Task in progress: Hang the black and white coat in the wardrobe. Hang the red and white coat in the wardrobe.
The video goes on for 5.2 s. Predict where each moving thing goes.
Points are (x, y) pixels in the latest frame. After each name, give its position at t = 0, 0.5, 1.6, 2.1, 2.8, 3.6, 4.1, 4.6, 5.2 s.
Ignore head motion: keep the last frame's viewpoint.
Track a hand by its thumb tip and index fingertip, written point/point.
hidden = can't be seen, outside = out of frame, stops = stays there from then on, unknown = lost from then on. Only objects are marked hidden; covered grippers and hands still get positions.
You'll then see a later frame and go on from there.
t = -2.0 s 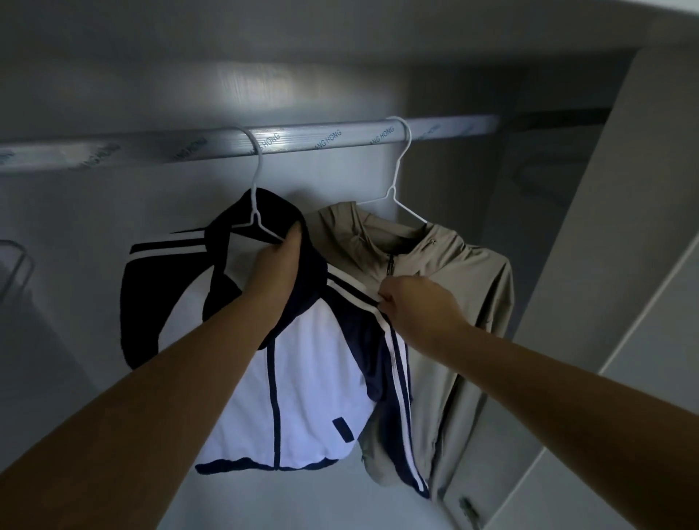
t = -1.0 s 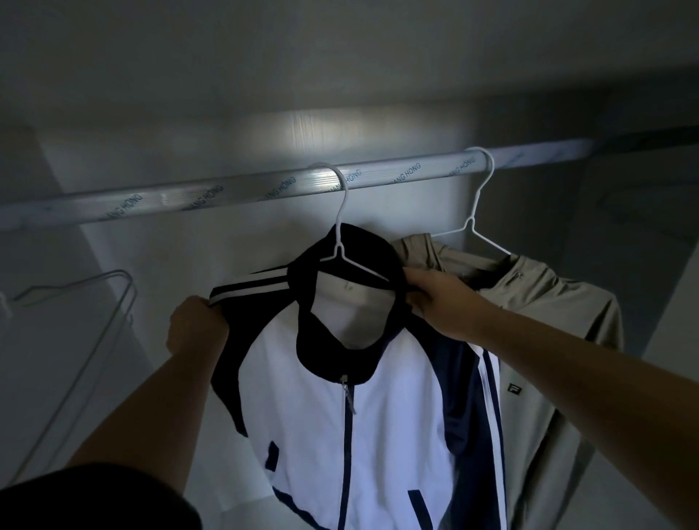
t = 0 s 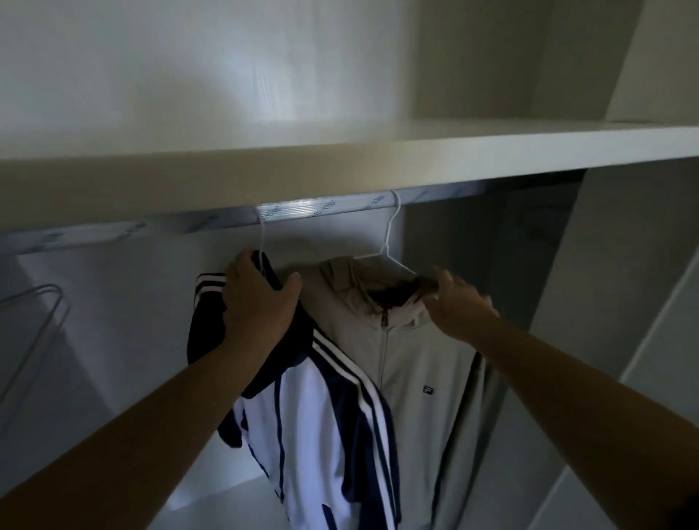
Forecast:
black and white coat on hanger: (306, 404) (310, 405) (364, 468) (364, 468) hidden hidden hidden hidden hidden
beige hooded jacket on hanger: (415, 382) (409, 388) (429, 434) (429, 434) hidden hidden hidden hidden hidden
left hand: (295, 271)/(261, 259) (286, 245)/(289, 260) (411, 372)/(392, 310) unknown
right hand: (428, 294)/(435, 268) (411, 290)/(411, 293) (527, 432)/(520, 400) unknown

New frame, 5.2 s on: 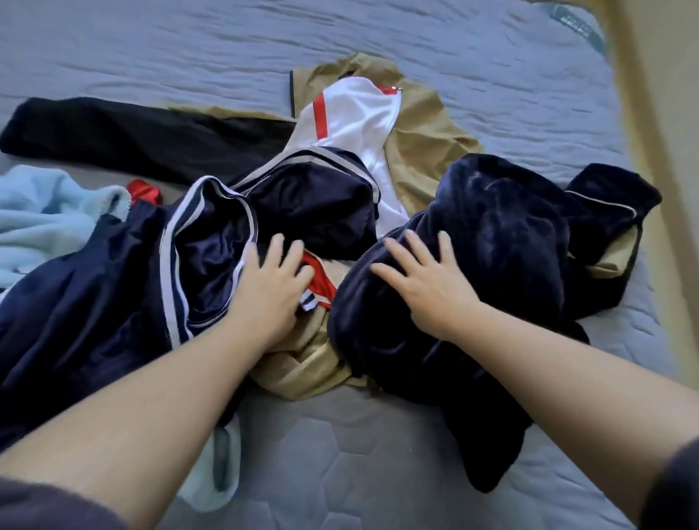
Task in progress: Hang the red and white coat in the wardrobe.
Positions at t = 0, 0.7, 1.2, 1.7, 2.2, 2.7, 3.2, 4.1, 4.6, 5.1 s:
red and white coat: (352, 131) (352, 131) (352, 131) (354, 234) (394, 187) hidden hidden hidden hidden hidden
navy jacket with white stripes: (164, 284) (186, 249) (167, 290) (137, 307) (187, 306) stops
dark navy velvet garment: (481, 295) (547, 296) (540, 292) (614, 236) stops
left hand: (301, 297)/(310, 262) (335, 247)/(354, 187) (209, 276)/(207, 260) (230, 323)/(212, 289) (556, 312)/(478, 237) unknown
right hand: (410, 300)/(376, 258) (487, 345)/(483, 338) (440, 335)/(442, 330) (368, 322)/(369, 322) (483, 137)/(506, 124) unknown

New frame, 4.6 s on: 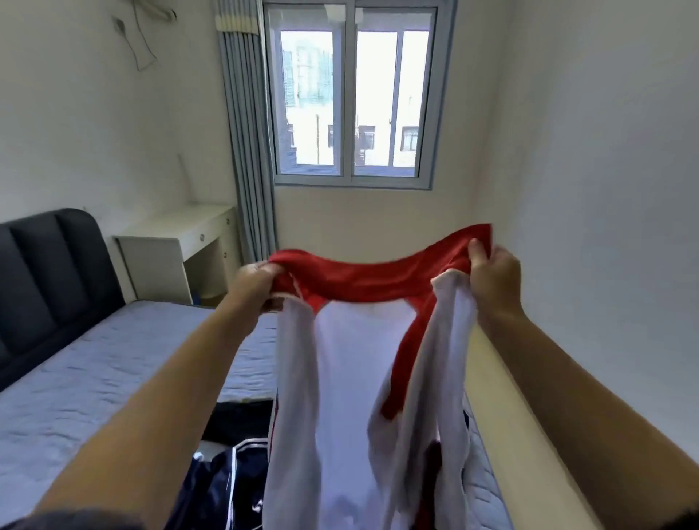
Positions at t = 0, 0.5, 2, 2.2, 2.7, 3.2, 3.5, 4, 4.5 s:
red and white coat: (366, 377) (350, 441) (368, 481) (368, 481) (370, 493) stops
left hand: (277, 269)/(286, 273) (316, 324)/(321, 336) outside outside outside outside (358, 529)/(365, 528) outside outside
right hand: (479, 238)/(469, 257) (429, 330)/(420, 327) outside outside outside outside outside outside outside

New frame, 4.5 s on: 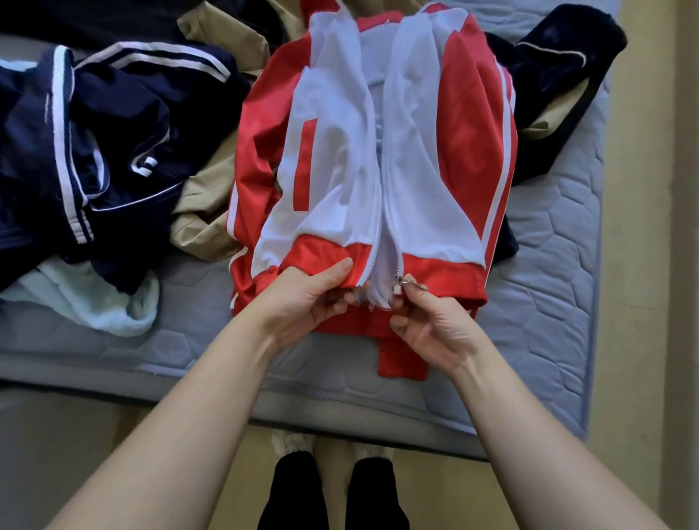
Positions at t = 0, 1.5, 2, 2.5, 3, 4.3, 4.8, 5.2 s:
red and white coat: (377, 180) (379, 175) (374, 180) (366, 187) (363, 191) (356, 180) (360, 193) (358, 200)
left hand: (355, 261)/(367, 271) (371, 266)/(383, 271) (357, 281)/(361, 298) (351, 281)/(353, 301) (344, 291)/(337, 314) (361, 256)/(336, 245) (336, 279)/(325, 280) (335, 276)/(323, 285)
right hand: (399, 279)/(401, 281) (394, 271)/(390, 273) (388, 292)/(398, 292) (373, 294)/(374, 289) (402, 273)/(391, 268) (403, 213)/(394, 213) (415, 205)/(406, 206) (445, 208)/(424, 209)

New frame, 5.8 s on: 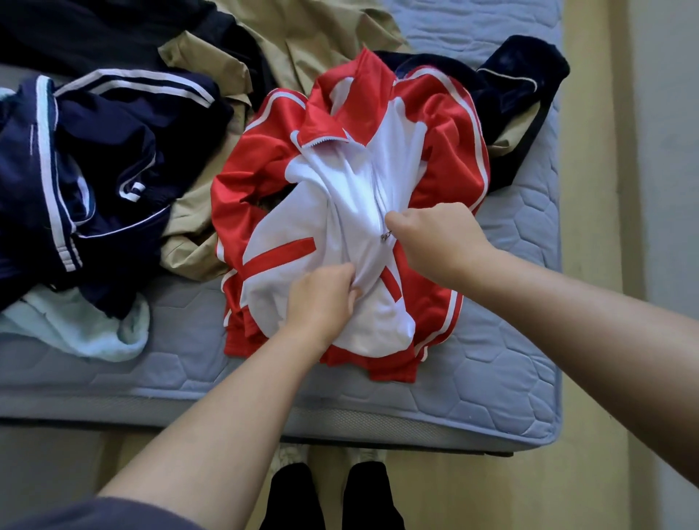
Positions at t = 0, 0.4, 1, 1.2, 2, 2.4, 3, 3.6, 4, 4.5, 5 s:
red and white coat: (352, 219) (355, 230) (382, 236) (379, 239) (331, 240) hidden hidden hidden hidden hidden hidden
left hand: (356, 281)/(341, 288) (352, 309)/(334, 308) (392, 199)/(390, 211) (367, 194)/(361, 190) (174, 291)/(214, 286) unknown
right hand: (430, 227)/(411, 230) (437, 211)/(425, 216) (451, 268)/(442, 259) (441, 268)/(437, 263) (322, 288)/(391, 239) outside/(473, 515) unknown

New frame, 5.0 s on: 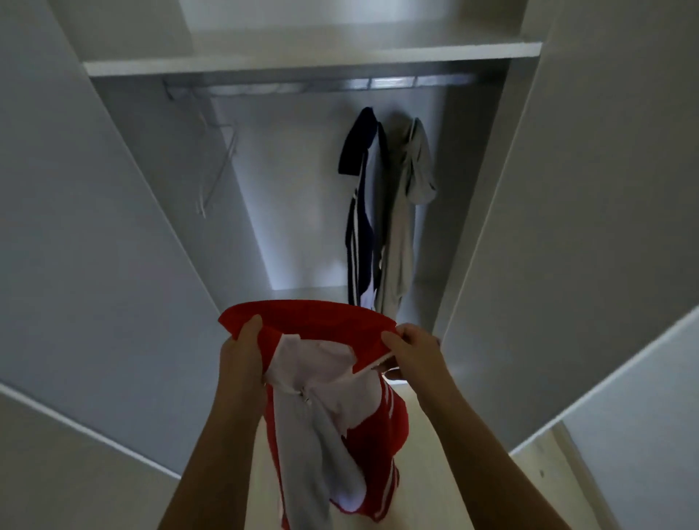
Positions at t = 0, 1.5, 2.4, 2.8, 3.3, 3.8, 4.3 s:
red and white coat: (328, 393) (195, 257) (211, 264) (243, 270) (301, 312) (355, 338) (351, 307)
white wire hanger: (218, 158) (218, 158) (256, 158) (305, 166) (377, 245) (448, 241) (381, 231)
left hand: (258, 317)/(271, 322) (156, 208)/(170, 215) (180, 206)/(194, 216) (220, 203)/(230, 212) (276, 224)/(284, 232) (339, 228)/(335, 239) (335, 192)/(344, 203)
right hand: (384, 334)/(381, 342) (192, 184)/(190, 184) (253, 158)/(243, 161) (306, 180)/(299, 176) (381, 244)/(380, 251) (484, 216)/(456, 221) (410, 263)/(398, 275)

